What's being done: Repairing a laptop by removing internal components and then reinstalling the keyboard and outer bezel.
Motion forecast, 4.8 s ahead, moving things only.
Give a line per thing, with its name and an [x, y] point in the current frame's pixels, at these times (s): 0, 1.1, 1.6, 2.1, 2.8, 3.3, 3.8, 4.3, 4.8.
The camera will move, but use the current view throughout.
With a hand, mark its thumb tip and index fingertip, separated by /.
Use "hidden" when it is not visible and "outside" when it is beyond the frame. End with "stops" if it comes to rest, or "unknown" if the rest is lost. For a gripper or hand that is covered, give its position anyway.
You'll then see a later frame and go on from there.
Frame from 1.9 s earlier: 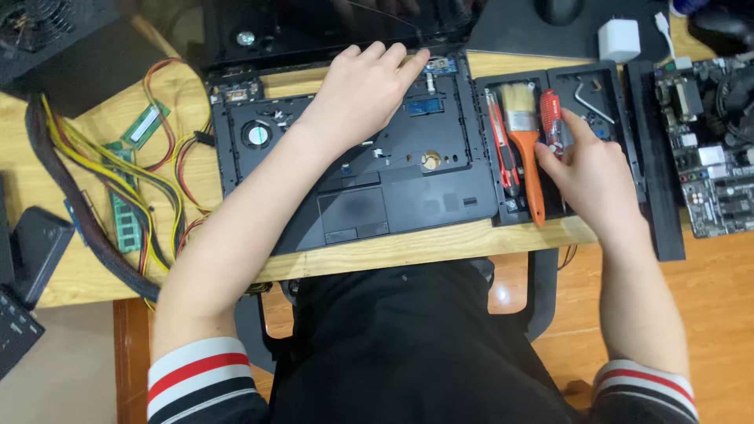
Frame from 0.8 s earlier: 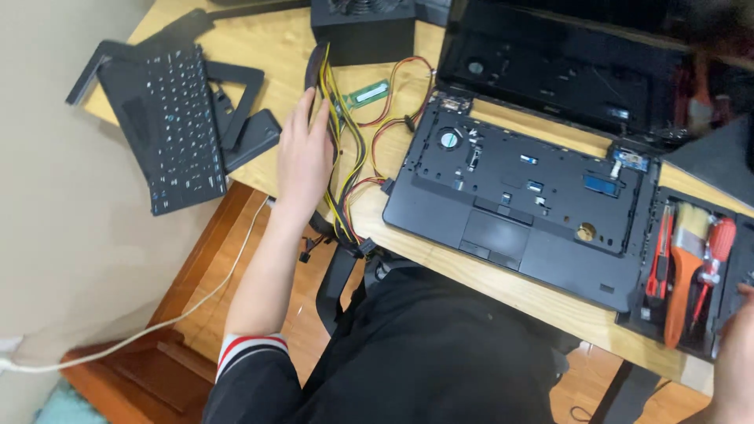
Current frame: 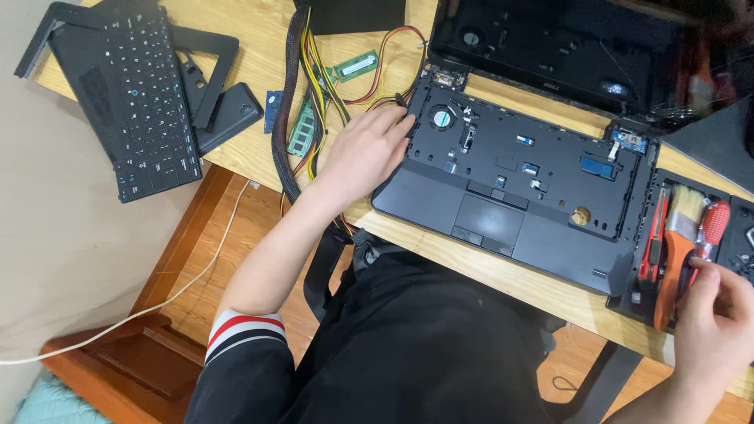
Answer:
left hand: [403, 145]/[408, 120] [451, 106]/[464, 82] [451, 102]/[464, 91] [461, 110]/[464, 84] [437, 86]/[459, 81] [431, 93]/[459, 83] [440, 105]/[473, 81] [450, 101]/[464, 82] [437, 102]/[456, 87]
right hand: [707, 274]/[696, 269] [698, 265]/[690, 261] [695, 272]/[688, 257] [694, 257]/[688, 252] [688, 256]/[681, 252] [684, 256]/[676, 251] [679, 255]/[671, 251] [676, 255]/[667, 250] [672, 252]/[663, 250]

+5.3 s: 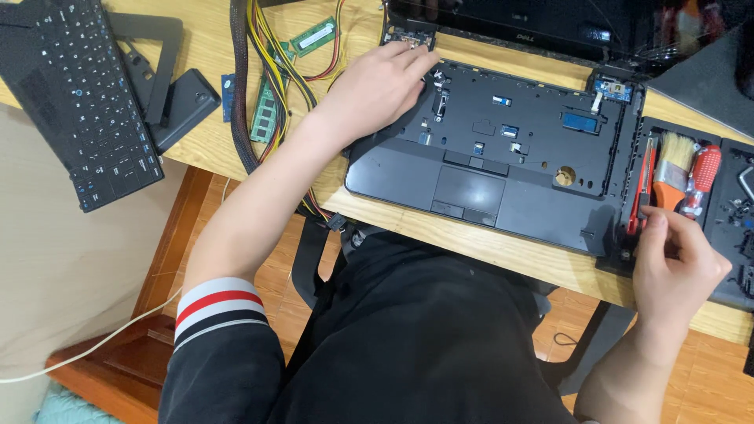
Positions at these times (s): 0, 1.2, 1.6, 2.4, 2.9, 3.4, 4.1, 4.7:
left hand: [418, 88]/[426, 59] [425, 244]/[426, 213] [407, 214]/[412, 202] [400, 220]/[415, 173] [385, 215]/[404, 173] [385, 210]/[403, 174] [409, 234]/[430, 209] [551, 266]/[582, 238]
right hand: [660, 218]/[652, 215] [521, 260]/[520, 237] [527, 248]/[530, 232] [526, 256]/[542, 231] [427, 236]/[423, 199] [435, 229]/[415, 191] [587, 267]/[597, 261] [587, 271]/[597, 263]

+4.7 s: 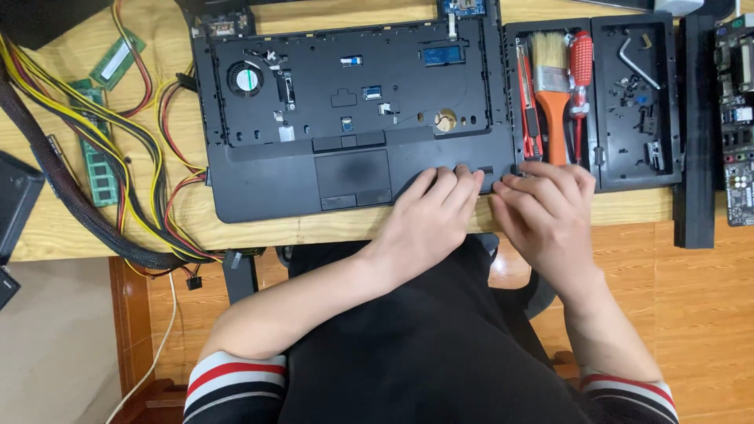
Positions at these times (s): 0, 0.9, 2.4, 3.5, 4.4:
left hand: [455, 209]/[474, 169] [241, 201]/[221, 176] [229, 176]/[213, 148] [421, 207]/[422, 201] [448, 193]/[483, 169]
right hand: [495, 197]/[499, 188] [282, 221]/[245, 191] [270, 221]/[231, 204] [575, 146]/[588, 155] [507, 165]/[542, 142]

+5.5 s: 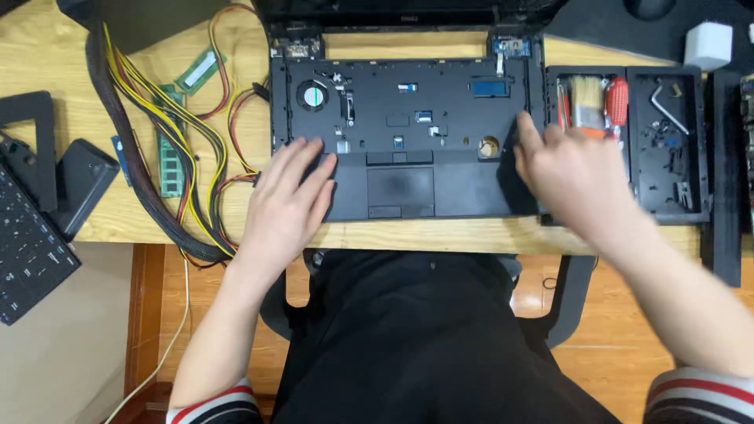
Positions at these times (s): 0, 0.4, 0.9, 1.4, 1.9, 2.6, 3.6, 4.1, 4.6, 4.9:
black laptop keyboard: [24, 247] [24, 247] [24, 247] [24, 247] [24, 247] [24, 247] outside outside [132, 217] [312, 146]
left hand: [331, 183]/[331, 153] [335, 188]/[330, 160] [340, 215]/[336, 184] [305, 202]/[303, 185] [83, 160]/[61, 146] outside [43, 162]/outside outside [191, 227]/[130, 102] [308, 213]/[226, 133]
right hand: [527, 157]/[532, 113] [503, 193]/[490, 158] [486, 221]/[482, 199] [489, 208]/[482, 194] [492, 200]/[485, 191] [494, 195]/[487, 188] [494, 199]/[485, 193] [485, 196]/[477, 194] [330, 338]/[340, 287] [440, 256]/[450, 238]

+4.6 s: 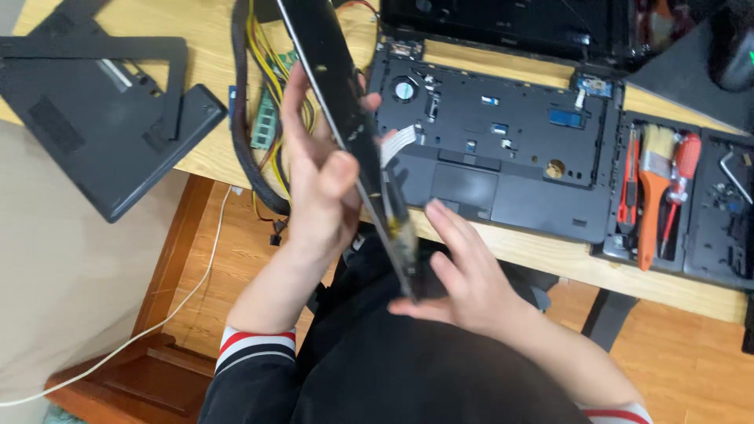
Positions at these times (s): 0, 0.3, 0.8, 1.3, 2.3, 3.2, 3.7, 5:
black laptop keyboard: [348, 130] [429, 135] [555, 164] [539, 107] [520, 121] [539, 89] [527, 85] [515, 93]
left hand: [352, 161]/[302, 67] [412, 188]/[359, 110] [463, 155]/[497, 135] [441, 113]/[474, 90] [438, 135]/[464, 114] [435, 99]/[461, 81] [427, 96]/[459, 77] [427, 105]/[456, 87]
right hand: [393, 308]/[435, 251] [500, 265]/[523, 243] [689, 158]/[683, 120] [634, 152]/[655, 111] [609, 179]/[604, 142] [516, 144]/[510, 134] [518, 149]/[505, 136] [505, 132]/[511, 142]

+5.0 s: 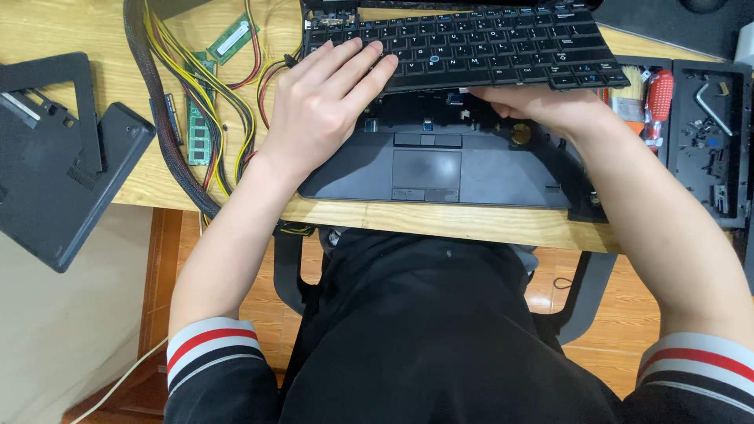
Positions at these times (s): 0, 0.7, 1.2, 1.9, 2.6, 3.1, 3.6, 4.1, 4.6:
right hand: [470, 89]/[479, 98] [469, 87]/[467, 90] [470, 94]/[476, 101] [462, 99]/[475, 102] [463, 108]/[469, 100] stops

